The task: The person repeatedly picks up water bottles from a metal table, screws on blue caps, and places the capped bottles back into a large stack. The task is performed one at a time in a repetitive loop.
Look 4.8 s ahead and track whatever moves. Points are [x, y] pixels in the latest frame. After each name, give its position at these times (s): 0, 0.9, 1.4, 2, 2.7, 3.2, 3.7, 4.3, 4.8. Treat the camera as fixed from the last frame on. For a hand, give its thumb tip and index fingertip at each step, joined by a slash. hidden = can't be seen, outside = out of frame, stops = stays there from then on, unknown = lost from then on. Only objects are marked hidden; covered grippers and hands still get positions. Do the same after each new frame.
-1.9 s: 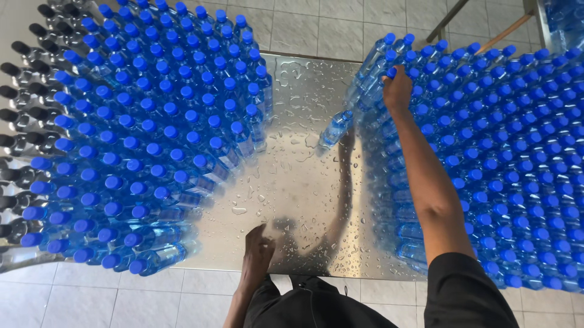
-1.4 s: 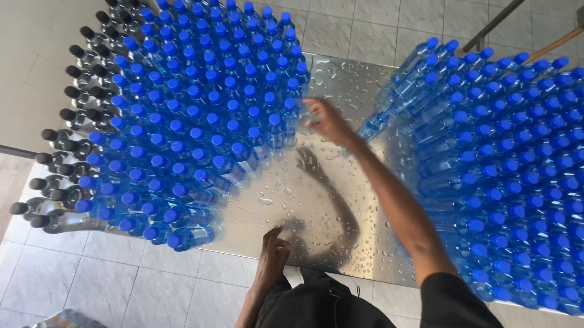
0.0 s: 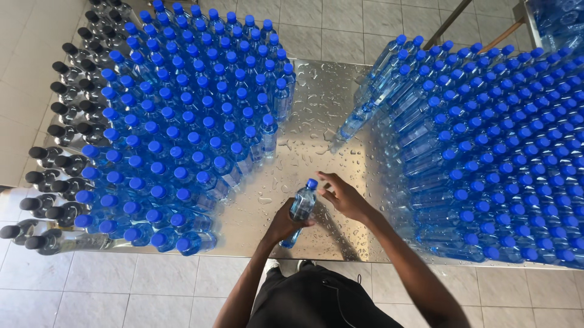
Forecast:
blue-capped water bottle: [299, 211] [303, 225] [321, 216] [368, 152] hidden hidden hidden hidden hidden
blue-capped water bottle: [269, 139] [269, 139] [269, 139] [269, 139] [283, 133] [291, 182] [299, 214] [304, 210] [304, 210]
left hand: [318, 222]/[304, 203] [320, 246]/[312, 212] [326, 231]/[326, 205] [370, 184]/[356, 149] [292, 239]/[275, 221] [299, 210]/[272, 187] [313, 205]/[308, 204] [320, 226]/[307, 198] [308, 224]/[302, 198]
right hand: [318, 191]/[316, 172] [328, 204]/[336, 212] [350, 203]/[352, 208] [377, 136]/[384, 129] [275, 148]/[273, 116] [285, 186]/[292, 165] [328, 190]/[328, 188] [321, 189]/[315, 172] [324, 189]/[331, 205]

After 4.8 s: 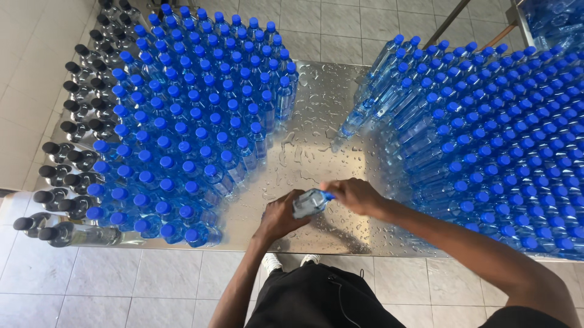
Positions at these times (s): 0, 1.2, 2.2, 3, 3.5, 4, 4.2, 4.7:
blue-capped water bottle: [306, 205] [326, 226] [376, 178] hidden hidden hidden hidden hidden
blue-capped water bottle: [259, 147] [259, 147] hidden hidden hidden [255, 150] [266, 157] [304, 192]
left hand: [309, 220]/[304, 194] [337, 245]/[340, 221] [382, 189]/[372, 169] [325, 226]/[307, 206] [301, 232]/[286, 214] [269, 238]/[254, 221] [269, 239]/[256, 220] [314, 207]/[301, 176]
right hand: [325, 185]/[332, 202] [352, 225]/[353, 208] [388, 164]/[395, 166] [380, 118]/[362, 110] [363, 170]/[366, 173] [249, 153]/[253, 126] [258, 163]/[264, 139] [306, 202]/[313, 170]

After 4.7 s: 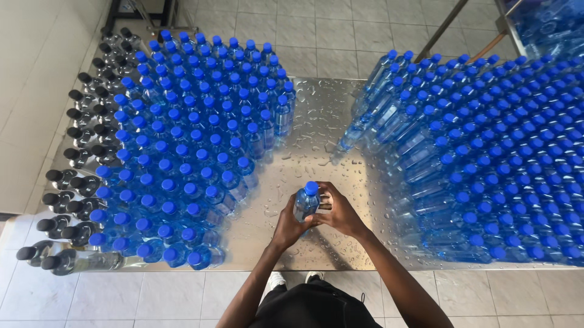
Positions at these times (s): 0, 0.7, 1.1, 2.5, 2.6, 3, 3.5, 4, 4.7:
blue-capped water bottle: [307, 204] [302, 205] [290, 213] [297, 235] [297, 244] [314, 239] [354, 223] [390, 166] hidden
left hand: [317, 219]/[303, 189] [321, 217]/[307, 191] [304, 209]/[284, 206] [311, 248]/[302, 219] [312, 257]/[306, 226] [323, 250]/[315, 228] [350, 230]/[356, 215] [381, 195]/[357, 159] [287, 253]/[269, 234]
right hand: [309, 215]/[314, 182] [334, 201]/[332, 177] [342, 207]/[339, 192] [314, 219]/[320, 207] [317, 239]/[324, 217] [341, 211]/[350, 231] [378, 217]/[385, 233] [387, 149]/[393, 148] [269, 185]/[264, 159]

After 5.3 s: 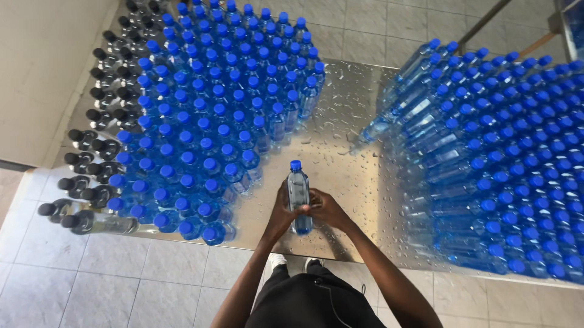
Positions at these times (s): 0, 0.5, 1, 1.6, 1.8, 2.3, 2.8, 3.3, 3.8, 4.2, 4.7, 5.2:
blue-capped water bottle: [299, 199] [319, 214] [320, 215] [326, 211] [329, 207] [321, 193] [323, 236] [317, 239] [353, 215] [391, 204] [435, 157] hidden
left hand: [313, 206]/[288, 183] [332, 208]/[328, 209] [330, 210]/[326, 210] [335, 208]/[332, 205] [339, 217]/[329, 198] [332, 210]/[318, 175] [323, 249]/[327, 220] [323, 252]/[326, 227] [346, 227]/[351, 206] [382, 215]/[385, 194] [367, 207]/[357, 178] [288, 236]/[271, 219]
right hand: [297, 212]/[301, 189] [354, 209]/[353, 193] [347, 197]/[341, 189] [357, 201]/[351, 195] [358, 201]/[351, 195] [353, 201]/[348, 184] [337, 232]/[348, 217] [348, 226]/[352, 220] [372, 204]/[377, 210] [407, 192]/[409, 203] [434, 150]/[442, 141] [260, 179]/[259, 151]

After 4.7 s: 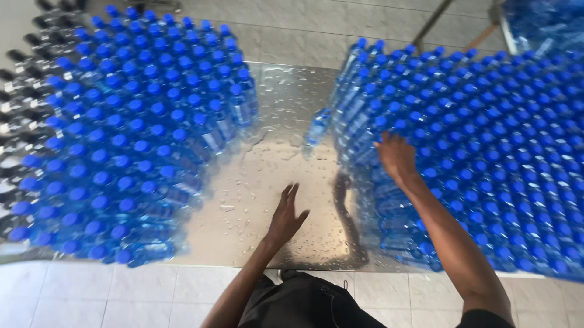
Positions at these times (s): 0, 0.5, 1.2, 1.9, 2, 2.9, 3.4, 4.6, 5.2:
blue-capped water bottle: [179, 186] [179, 186] [224, 232] [249, 230] [255, 236] [280, 234] [304, 222] hidden hidden
left hand: [308, 213]/[297, 184] [230, 250]/[214, 233] [261, 241]/[253, 215] [263, 230]/[270, 215] [277, 240]/[276, 217] [297, 245]/[290, 225] [305, 234]/[312, 217] [329, 212]/[319, 182] [199, 277]/[192, 273]
right hand: [375, 149]/[382, 140] [198, 194]/[197, 165] [258, 240]/[256, 225] [296, 214]/[308, 240] [303, 217]/[311, 229] [318, 208]/[328, 230] [336, 221]/[340, 238] [378, 164]/[392, 148] [164, 277]/[162, 240]

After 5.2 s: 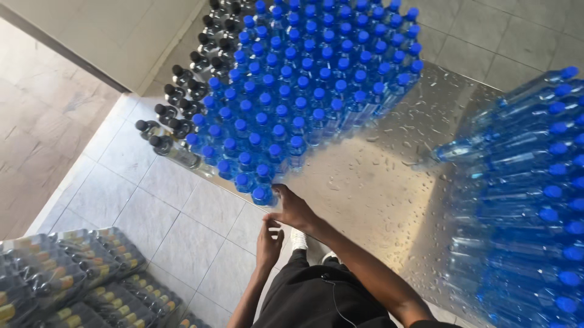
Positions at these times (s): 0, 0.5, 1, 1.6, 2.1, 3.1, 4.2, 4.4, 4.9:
blue-capped water bottle: [266, 195] [301, 205] [336, 204] [338, 207] [347, 205] [357, 245] [486, 241] [494, 232] hidden
left hand: [282, 229]/[276, 223] [313, 220]/[298, 192] [350, 205]/[336, 197] [348, 210]/[336, 199] [362, 224]/[346, 192] [357, 265]/[380, 241] [472, 261]/[473, 222] [448, 250]/[458, 217] [324, 233]/[323, 212]
right hand: [265, 216]/[272, 185] [299, 218]/[306, 204] [392, 221]/[382, 220] [381, 225]/[373, 224] [380, 216]/[380, 205] [386, 254]/[392, 245] [489, 234]/[495, 229] [499, 225]/[512, 222] [434, 205]/[437, 193]

